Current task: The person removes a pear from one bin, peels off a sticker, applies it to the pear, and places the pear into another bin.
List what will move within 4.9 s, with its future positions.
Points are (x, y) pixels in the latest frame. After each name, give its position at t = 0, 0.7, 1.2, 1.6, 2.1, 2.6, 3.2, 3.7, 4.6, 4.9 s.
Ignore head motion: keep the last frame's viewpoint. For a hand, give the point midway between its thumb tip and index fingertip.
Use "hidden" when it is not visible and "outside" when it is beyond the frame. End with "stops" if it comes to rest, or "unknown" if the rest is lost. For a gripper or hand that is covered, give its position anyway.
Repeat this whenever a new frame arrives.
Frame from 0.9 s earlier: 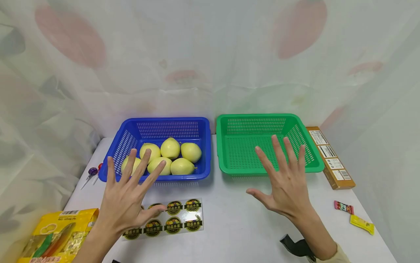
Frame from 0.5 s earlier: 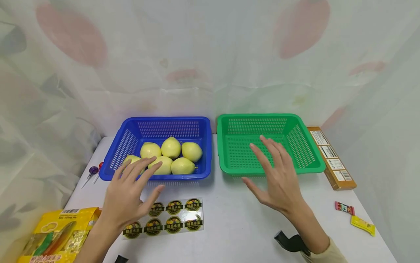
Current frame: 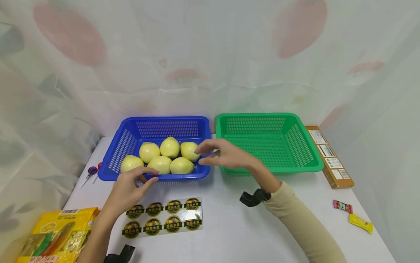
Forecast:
pale yellow pear: (182, 167) (182, 166) (181, 166) (179, 165) (185, 159) (216, 174) (239, 208) (234, 205) (228, 205) (218, 202)
left hand: (151, 178) (147, 176) (148, 178) (149, 178) (151, 179) (150, 178) (151, 178) (151, 178) (149, 180) (164, 199)
right hand: (193, 159) (168, 166) (170, 168) (168, 168) (175, 159) (210, 175) (232, 209) (232, 199) (223, 207) (219, 202)

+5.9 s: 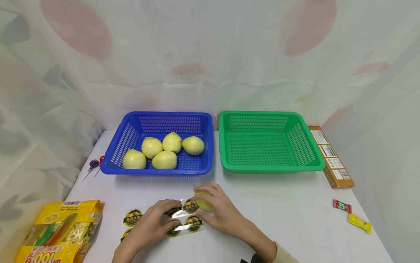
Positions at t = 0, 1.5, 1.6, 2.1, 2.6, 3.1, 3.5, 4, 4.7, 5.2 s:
pale yellow pear: (205, 199) (239, 193) (239, 193) (239, 192) (239, 192) (239, 192) (239, 192) (239, 192) (236, 193) (235, 192)
clear sheet of round stickers: (162, 221) (167, 222) (166, 222) (166, 223) (167, 220) (169, 220) (173, 222) (168, 221) stops
round black and gold sticker: (191, 206) (195, 208) (195, 208) (195, 208) (194, 207) (197, 206) (199, 207) (222, 190) (236, 193) (235, 192)
left hand: (176, 215) (183, 218) (183, 217) (182, 213) (182, 206) (184, 204) (186, 203) (181, 197) (229, 193) (230, 191)
right hand: (189, 209) (228, 193) (229, 193) (191, 205) (190, 206) (190, 205) (192, 208) (221, 191) (233, 189) (232, 189)

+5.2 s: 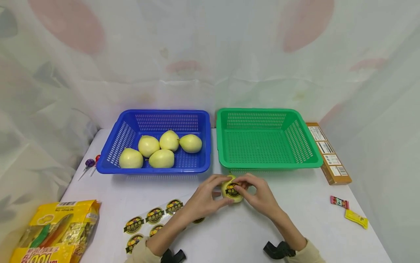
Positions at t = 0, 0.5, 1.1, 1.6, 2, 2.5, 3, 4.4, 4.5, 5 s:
pale yellow pear: (233, 190) (234, 190) (233, 199) (231, 197) (231, 197) (230, 197) (227, 196) (229, 193) (229, 193) (260, 175)
round black and gold sticker: (233, 190) (234, 189) (235, 202) (233, 197) (234, 195) (234, 195) (231, 192) (230, 188) (231, 188) (262, 168)
left hand: (228, 189) (228, 188) (230, 199) (227, 195) (227, 194) (226, 191) (224, 187) (223, 176) (227, 170) (239, 165)
right hand: (230, 188) (235, 181) (234, 196) (234, 191) (236, 188) (231, 193) (232, 190) (223, 195) (223, 197) (259, 173)

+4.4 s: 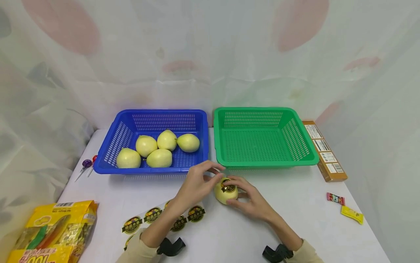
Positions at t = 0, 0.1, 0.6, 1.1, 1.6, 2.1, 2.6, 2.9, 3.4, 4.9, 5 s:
pale yellow pear: (226, 191) (226, 191) (257, 173) (260, 129) (249, 120) (242, 128) (234, 132) (229, 133) stops
round black and gold sticker: (228, 186) (228, 187) (259, 166) (264, 121) (250, 111) (240, 120) (231, 126) (227, 128) (227, 131) stops
left hand: (220, 174) (225, 168) (237, 164) (239, 165) (242, 165) (242, 164) (242, 164) (242, 164) (241, 163) (159, 170) (159, 170)
right hand: (221, 193) (221, 195) (256, 171) (259, 123) (245, 114) (236, 123) (228, 130) (224, 132) (223, 132) (172, 142) (173, 144)

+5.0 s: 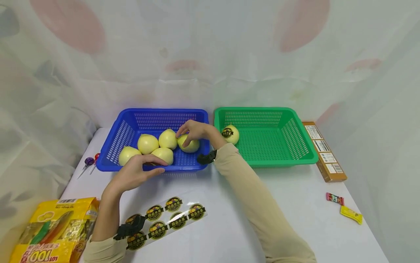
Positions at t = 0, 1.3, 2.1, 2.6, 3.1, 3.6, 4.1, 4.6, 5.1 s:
pale yellow pear: (189, 143) (219, 163) (231, 200) stops
round black and gold sticker: (173, 204) (173, 204) (173, 204) (173, 204) (174, 208) (175, 209) (177, 208) (195, 199) (232, 197)
left hand: (161, 168) (161, 169) (162, 170) (168, 198) (165, 210) (167, 209) (164, 203) (161, 198) (198, 199)
right hand: (174, 143) (211, 161) (224, 198) (224, 195) (176, 210) (170, 205) (174, 204) (185, 201) (228, 193)

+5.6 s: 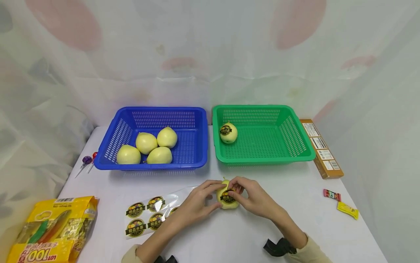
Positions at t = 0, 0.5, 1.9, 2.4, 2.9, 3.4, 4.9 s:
pale yellow pear: (228, 195) (228, 194) (228, 196) (228, 195) (227, 194) (226, 196) (237, 198)
round black and gold sticker: (228, 197) (230, 193) (228, 197) (227, 195) (227, 194) (228, 194) (245, 196)
left hand: (219, 197) (221, 195) (221, 194) (220, 193) (220, 191) (220, 188) (225, 160)
right hand: (224, 194) (224, 193) (227, 188) (229, 192) (227, 190) (227, 189) (236, 198)

